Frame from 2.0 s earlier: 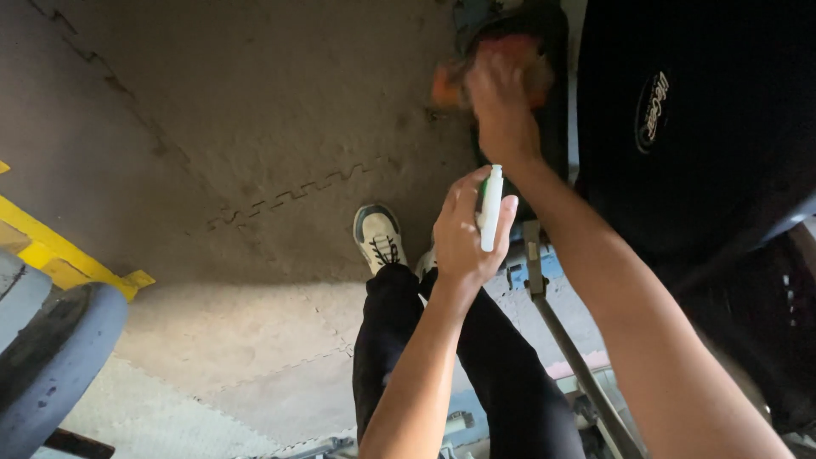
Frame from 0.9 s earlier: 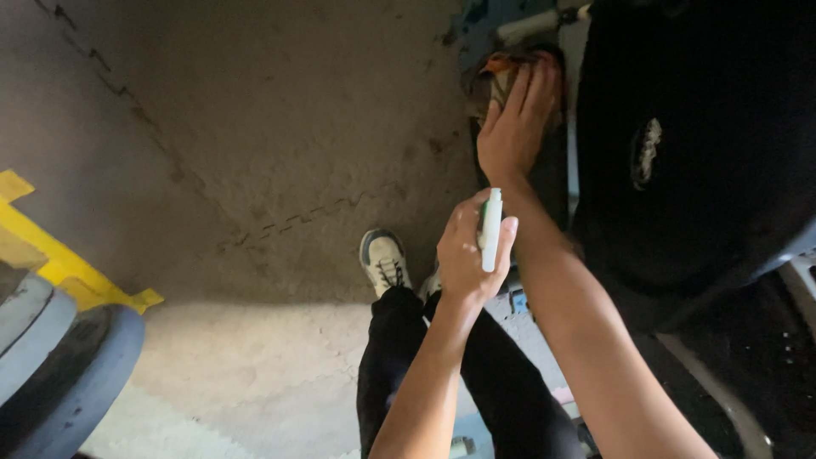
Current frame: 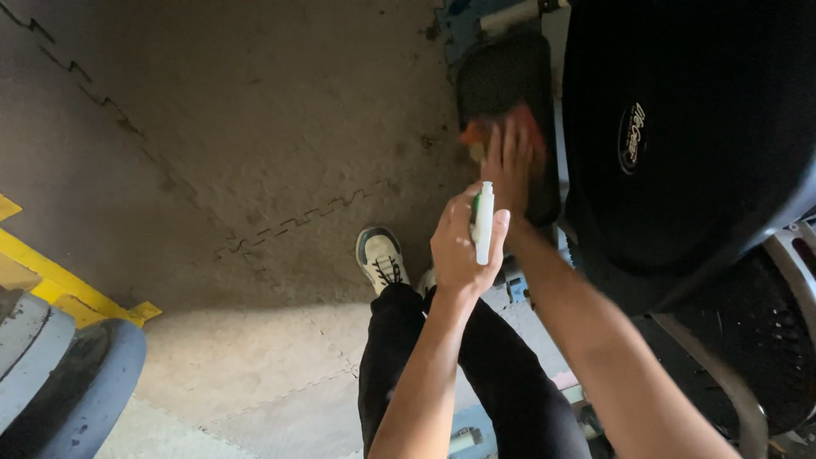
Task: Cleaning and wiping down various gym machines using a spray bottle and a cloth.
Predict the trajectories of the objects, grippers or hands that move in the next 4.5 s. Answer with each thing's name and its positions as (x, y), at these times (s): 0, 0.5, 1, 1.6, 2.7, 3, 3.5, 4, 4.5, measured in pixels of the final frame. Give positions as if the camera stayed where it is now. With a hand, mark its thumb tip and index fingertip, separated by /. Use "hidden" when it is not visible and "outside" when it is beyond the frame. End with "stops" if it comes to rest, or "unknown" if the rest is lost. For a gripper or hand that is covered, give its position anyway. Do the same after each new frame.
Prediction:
green spray bottle with white nozzle: (483, 224) (486, 227) (487, 224) (467, 230) (499, 286) (506, 288) (526, 294) (506, 275) (497, 272)
orange and brown cloth: (505, 140) (478, 164) (471, 107) (484, 176) (515, 193) (498, 132) (506, 157) (580, 201) (499, 174)
left hand: (503, 212)/(479, 188) (506, 215)/(481, 190) (506, 211)/(483, 184) (487, 219)/(461, 195) (520, 280)/(501, 253) (527, 285)/(508, 258) (548, 293)/(529, 261) (526, 269)/(497, 261) (515, 267)/(476, 247)
right hand: (483, 158)/(496, 124) (471, 190)/(460, 159) (477, 128)/(466, 108) (462, 205)/(470, 172) (518, 219)/(515, 183) (522, 159)/(511, 122) (521, 174)/(517, 144) (580, 225)/(599, 206) (488, 201)/(479, 171)

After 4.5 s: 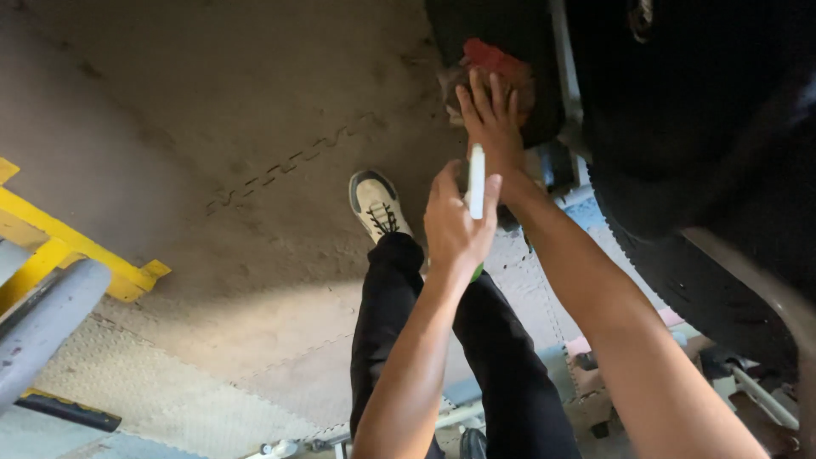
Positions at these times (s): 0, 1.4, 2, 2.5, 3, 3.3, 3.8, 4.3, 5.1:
green spray bottle with white nozzle: (476, 186) (437, 153) (440, 161) (466, 177) (477, 175) (485, 175) (506, 155) (490, 116) (420, 112)
orange and brown cloth: (488, 82) (442, 30) (463, 96) (489, 129) (503, 132) (533, 135) (539, 52) outside outside
left hand: (494, 175)/(453, 160) (450, 138)/(424, 124) (458, 147)/(436, 130) (488, 166)/(468, 149) (498, 165)/(476, 145) (507, 166)/(484, 144) (529, 141)/(504, 118) (510, 99)/(486, 81) (434, 96)/(416, 82)
right hand: (479, 119)/(464, 80) (446, 66)/(423, 32) (448, 132)/(444, 86) (486, 160)/(483, 131) (496, 145)/(505, 133) (521, 154)/(522, 139) (540, 63)/(554, 28) outside (429, 6)/outside

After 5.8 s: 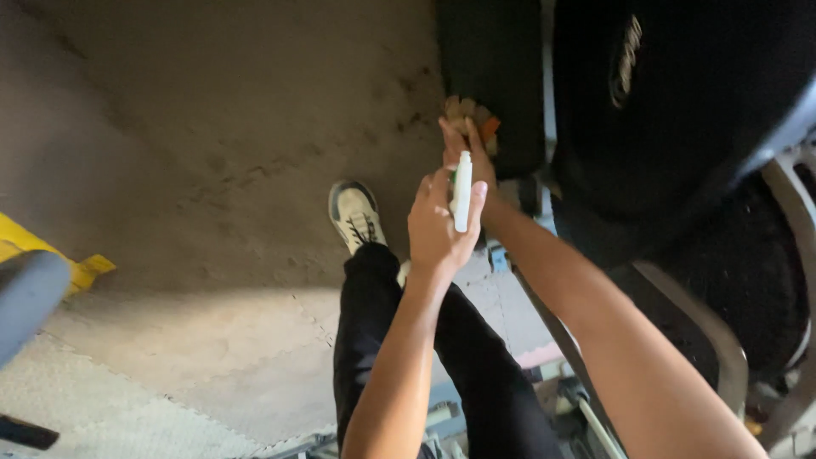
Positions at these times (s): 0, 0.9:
green spray bottle with white nozzle: (462, 193) (507, 227)
orange and brown cloth: (469, 122) (515, 172)
left hand: (481, 183)/(456, 164) (531, 222)/(508, 195)
right hand: (459, 170)/(452, 141) (504, 177)/(492, 178)

